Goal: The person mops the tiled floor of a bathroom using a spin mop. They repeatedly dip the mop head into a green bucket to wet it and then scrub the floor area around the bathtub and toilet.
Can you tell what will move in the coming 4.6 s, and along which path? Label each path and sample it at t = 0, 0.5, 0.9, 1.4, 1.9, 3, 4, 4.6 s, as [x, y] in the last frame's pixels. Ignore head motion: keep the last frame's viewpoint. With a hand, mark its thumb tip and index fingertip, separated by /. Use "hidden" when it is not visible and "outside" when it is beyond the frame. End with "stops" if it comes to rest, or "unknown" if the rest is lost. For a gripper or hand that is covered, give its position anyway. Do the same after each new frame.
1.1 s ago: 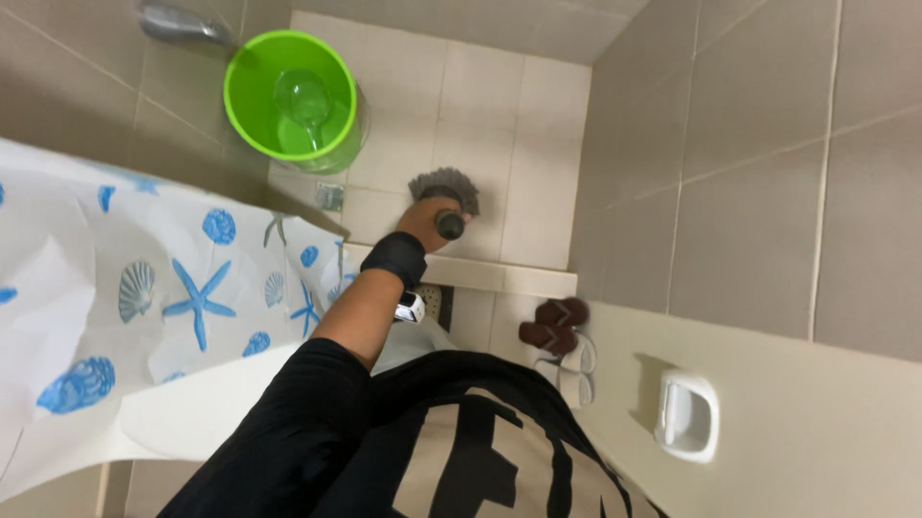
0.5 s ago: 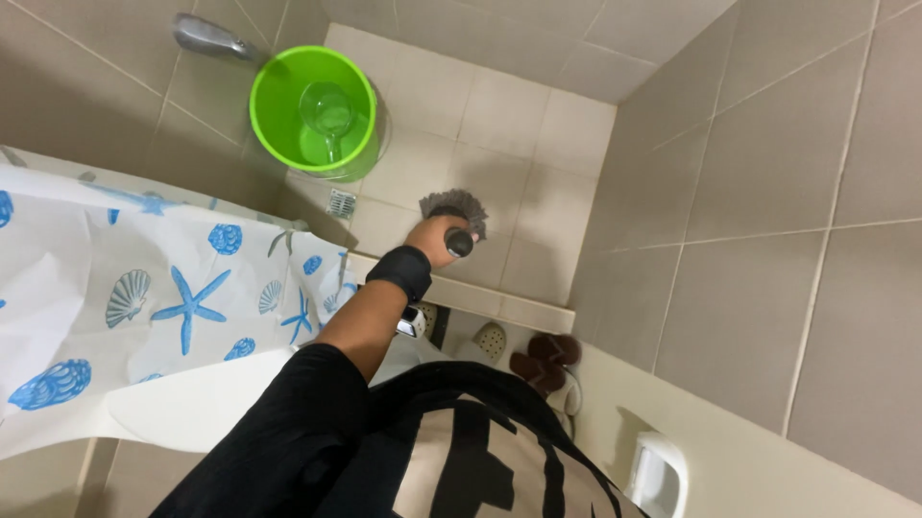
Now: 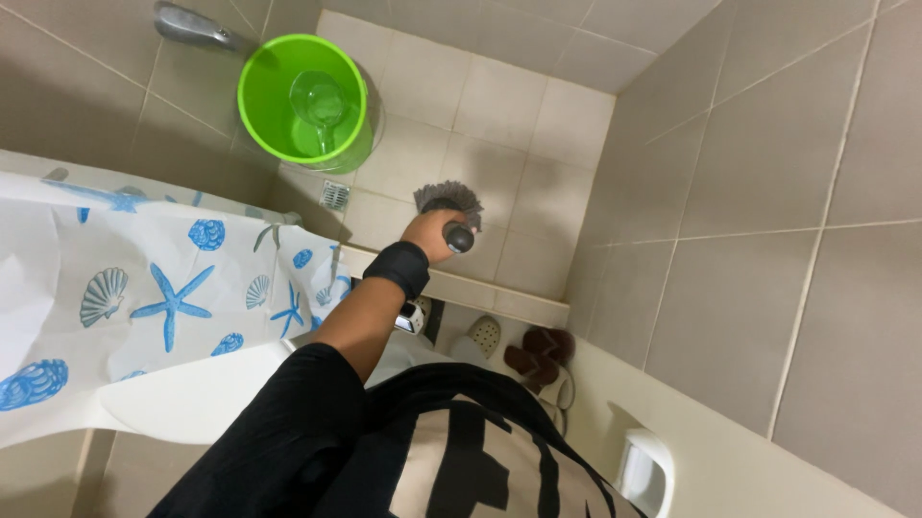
spin mop with grey head: [451, 211] [447, 213] [456, 236] [428, 244] [409, 253] [550, 205] [519, 205] [494, 193]
left hand: [474, 232]/[463, 226] [476, 238]/[477, 233] [515, 260]/[510, 258] [475, 270]/[470, 261] [469, 277]/[464, 271] [594, 281]/[593, 279] [561, 276]/[582, 254] [540, 266]/[544, 264]
right hand: [526, 450]/[537, 450] [532, 341]/[536, 339] [508, 277]/[513, 248] [447, 305]/[465, 294] [452, 314]/[470, 307] [627, 324]/[636, 290] [599, 298]/[588, 257] [556, 304]/[553, 263]

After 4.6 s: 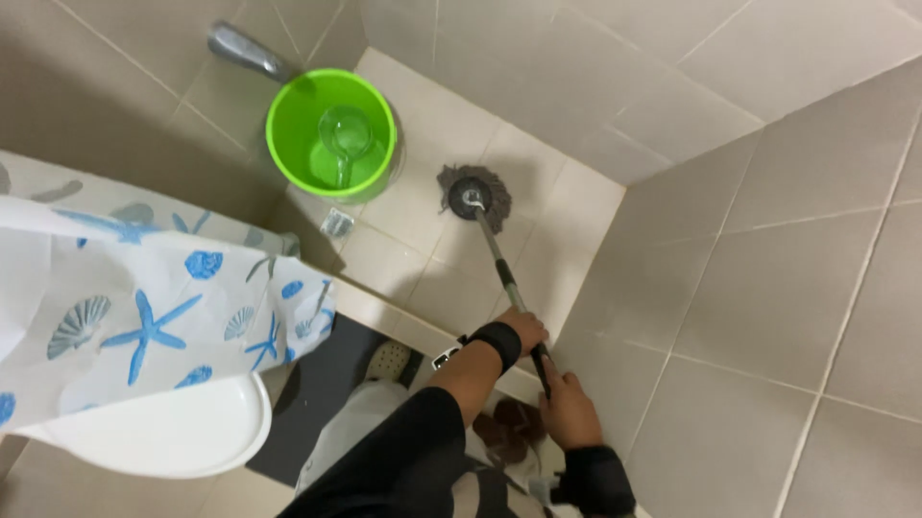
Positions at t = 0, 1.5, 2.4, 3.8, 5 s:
spin mop with grey head: [500, 263] [569, 288] [526, 312] [439, 331] [382, 296]
left hand: [530, 343]/[534, 341] [580, 374]/[578, 374] [561, 402]/[556, 398] [528, 388]/[521, 377] [449, 332]/[451, 325]
right hand: [542, 393]/[547, 351] [597, 417]/[613, 397] [592, 456]/[601, 418] [557, 438]/[546, 406] [472, 372]/[468, 358]

